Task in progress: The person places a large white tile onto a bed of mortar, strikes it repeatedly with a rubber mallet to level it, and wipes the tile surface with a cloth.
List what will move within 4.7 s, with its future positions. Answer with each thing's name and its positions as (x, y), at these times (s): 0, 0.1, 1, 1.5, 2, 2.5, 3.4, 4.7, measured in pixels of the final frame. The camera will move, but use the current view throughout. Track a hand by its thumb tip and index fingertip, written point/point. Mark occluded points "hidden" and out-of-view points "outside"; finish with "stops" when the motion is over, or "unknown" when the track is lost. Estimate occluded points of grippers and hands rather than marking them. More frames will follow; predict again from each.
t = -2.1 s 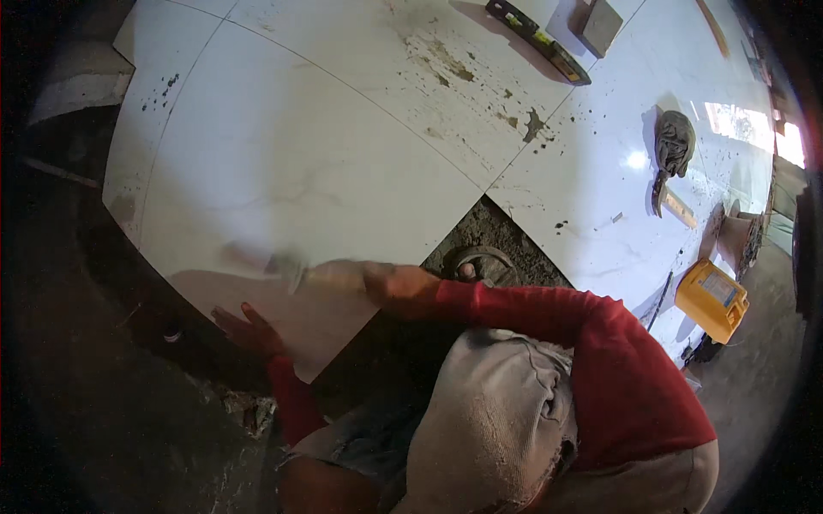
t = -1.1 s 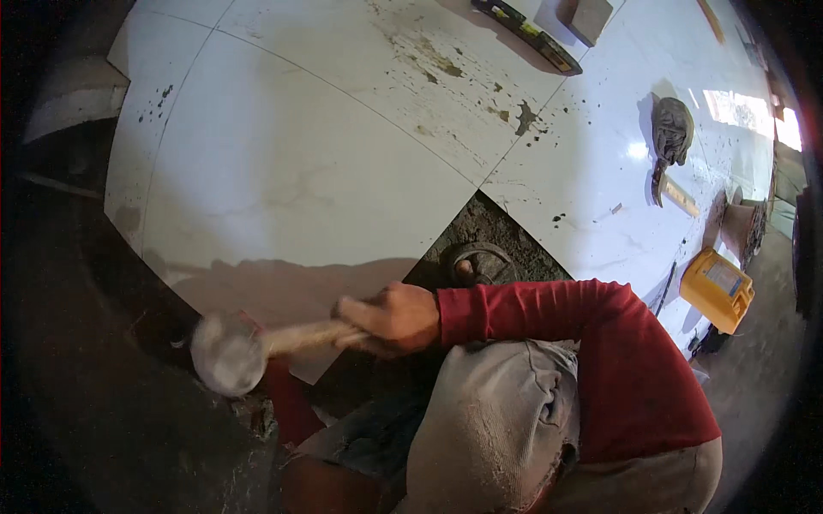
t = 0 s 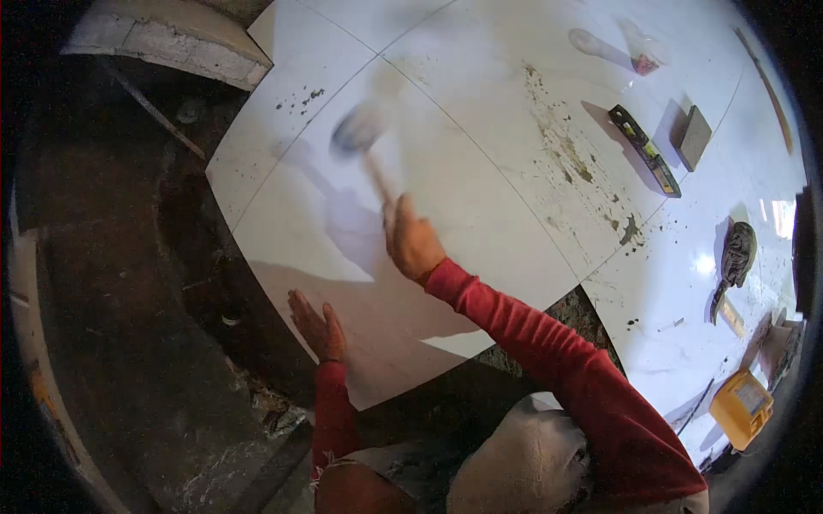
rubber mallet with wooden handle: (370, 161) (308, 247) (338, 173) (333, 226) (409, 233) stops
left hand: (329, 306)/(296, 291) (325, 311)/(293, 298) (314, 317)/(286, 312) (312, 317)/(283, 312) (309, 324)/(286, 316) (311, 322)/(283, 316) stops
right hand: (384, 226)/(390, 215) (353, 272)/(352, 252) (357, 245)/(364, 225) (366, 269)/(368, 255) (542, 135)/(541, 124) (645, 46)/(649, 48) (645, 47)/(653, 45) (420, 69)/(426, 69)

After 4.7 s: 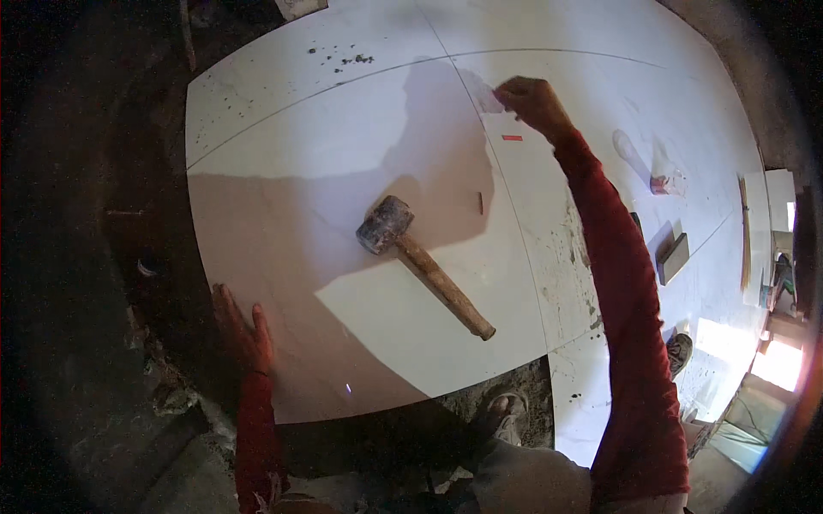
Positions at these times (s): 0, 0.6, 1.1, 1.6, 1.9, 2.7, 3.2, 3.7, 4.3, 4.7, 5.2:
rubber mallet with wooden handle: (411, 252) (411, 252) (411, 252) (411, 252) (411, 252) (411, 252) (411, 252) (411, 252) (411, 252) (411, 251) (421, 359)
small red tile spacer: (512, 137) (512, 137) hidden hidden hidden (543, 322) (545, 320) (545, 324) (546, 320) (558, 337) (558, 337)
left hand: (257, 305)/(222, 285) (260, 307)/(225, 286) (262, 304)/(228, 282) (259, 303)/(227, 281) (253, 301)/(223, 280) (252, 300)/(224, 280) (253, 301)/(224, 281) (252, 300)/(224, 281) (250, 300)/(222, 277) (315, 327)/(279, 300) unknown
right hand: (496, 96)/(498, 98) (459, 60)/(470, 57) (464, 47)/(473, 49) (518, 141)/(522, 139) (532, 192)/(540, 190) (545, 321)/(547, 322) (540, 318)/(548, 318) (548, 327)/(551, 324) (543, 329)/(548, 316) (425, 297)/(444, 275) (443, 392)/(449, 380)

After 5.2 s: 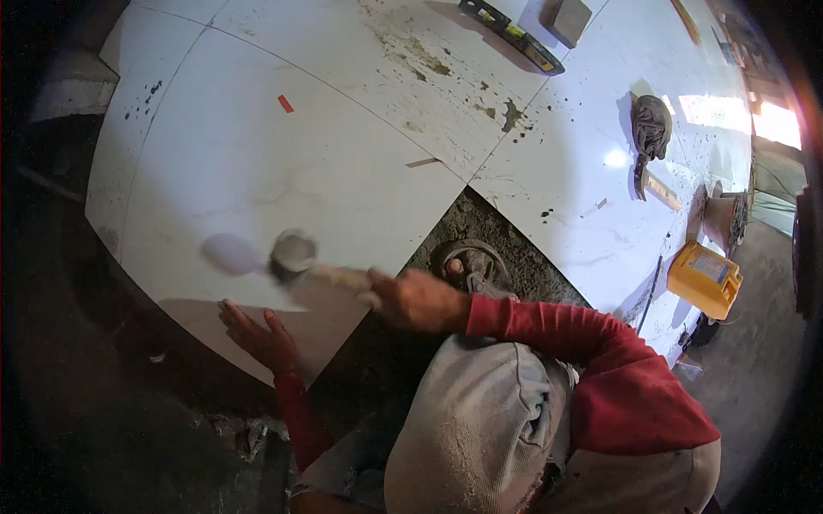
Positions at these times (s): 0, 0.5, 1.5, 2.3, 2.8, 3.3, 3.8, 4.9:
rubber mallet with wooden handle: (324, 270) (308, 291) (334, 209) (334, 209) (334, 209) (334, 209) (334, 209) (306, 246)
right hand: (370, 288)/(374, 272) (358, 317)/(362, 296) (443, 160)/(452, 157) (441, 152)/(452, 151) (461, 159)/(451, 153) (461, 153)/(459, 151) (442, 156)/(443, 144) (343, 271)/(353, 258)

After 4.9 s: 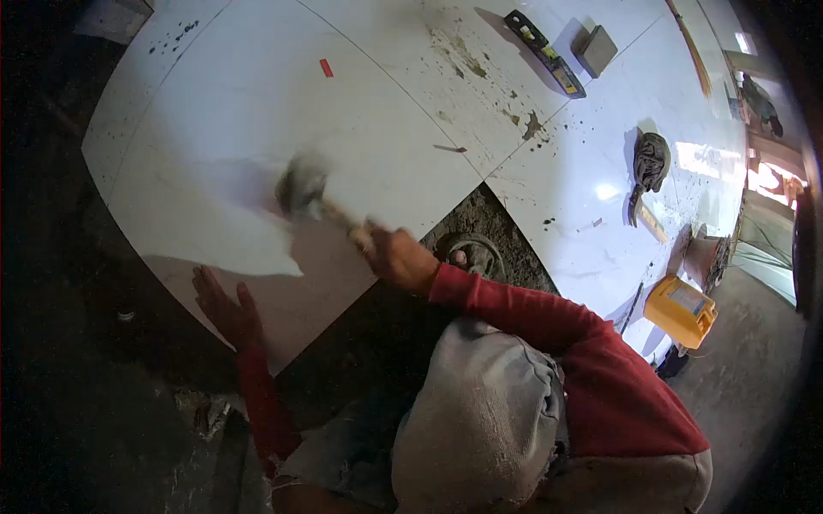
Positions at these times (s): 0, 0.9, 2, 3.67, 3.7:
rubber mallet with wooden handle: (325, 208) (293, 235) (322, 200) stops
right hand: (356, 242)/(365, 232) (335, 270)/(340, 257) (476, 154)/(471, 151) stops

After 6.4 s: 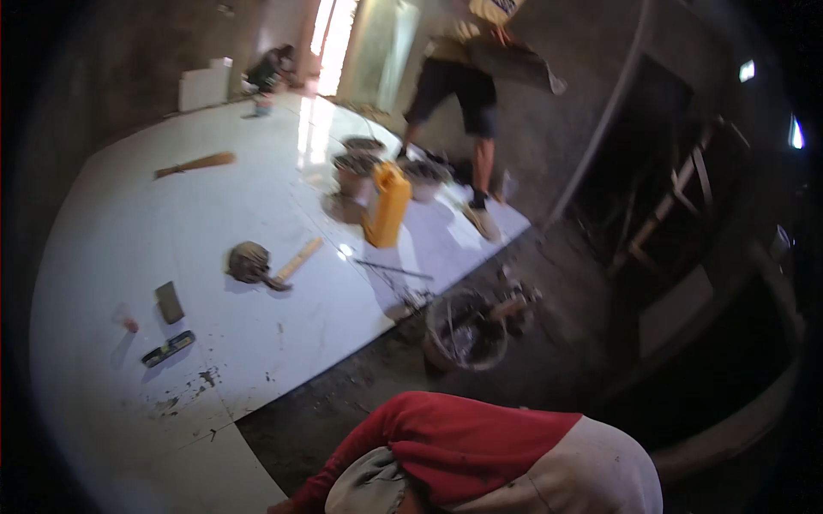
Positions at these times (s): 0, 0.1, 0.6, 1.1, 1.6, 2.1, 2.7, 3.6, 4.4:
rubber mallet with wooden handle: hidden hidden hidden outside outside (147, 510) (164, 472) (166, 477) (161, 497)
right hand: outside outside outside outside outside (193, 509)/(182, 508) (208, 484)/(186, 473) (208, 486)/(189, 470) (207, 492)/(187, 490)

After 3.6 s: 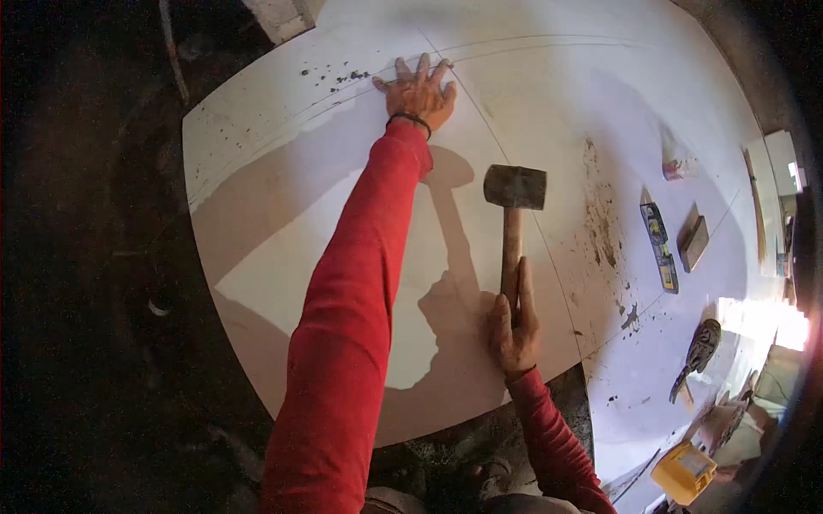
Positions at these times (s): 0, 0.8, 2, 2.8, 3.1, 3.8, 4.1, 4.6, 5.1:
rubber mallet with wooden handle: (513, 216) (473, 186) (264, 248) (284, 276) (293, 271) (260, 270) (225, 322) (241, 329) (254, 332)
left hand: (450, 86)/(442, 62) (386, 118)/(361, 86) (234, 205)/(209, 186) (229, 210)/(198, 195) (227, 211)/(199, 198) (221, 218)/(209, 194) (212, 211)/(190, 194) (209, 206)/(191, 197) unknown
right hand: (504, 297)/(524, 262) (490, 284)/(494, 250) (327, 318)/(343, 307) (333, 332)/(347, 316) (337, 337)/(351, 325) (338, 325)/(348, 308) (327, 359)/(327, 329) (338, 376)/(341, 352) (331, 374)/(337, 347)

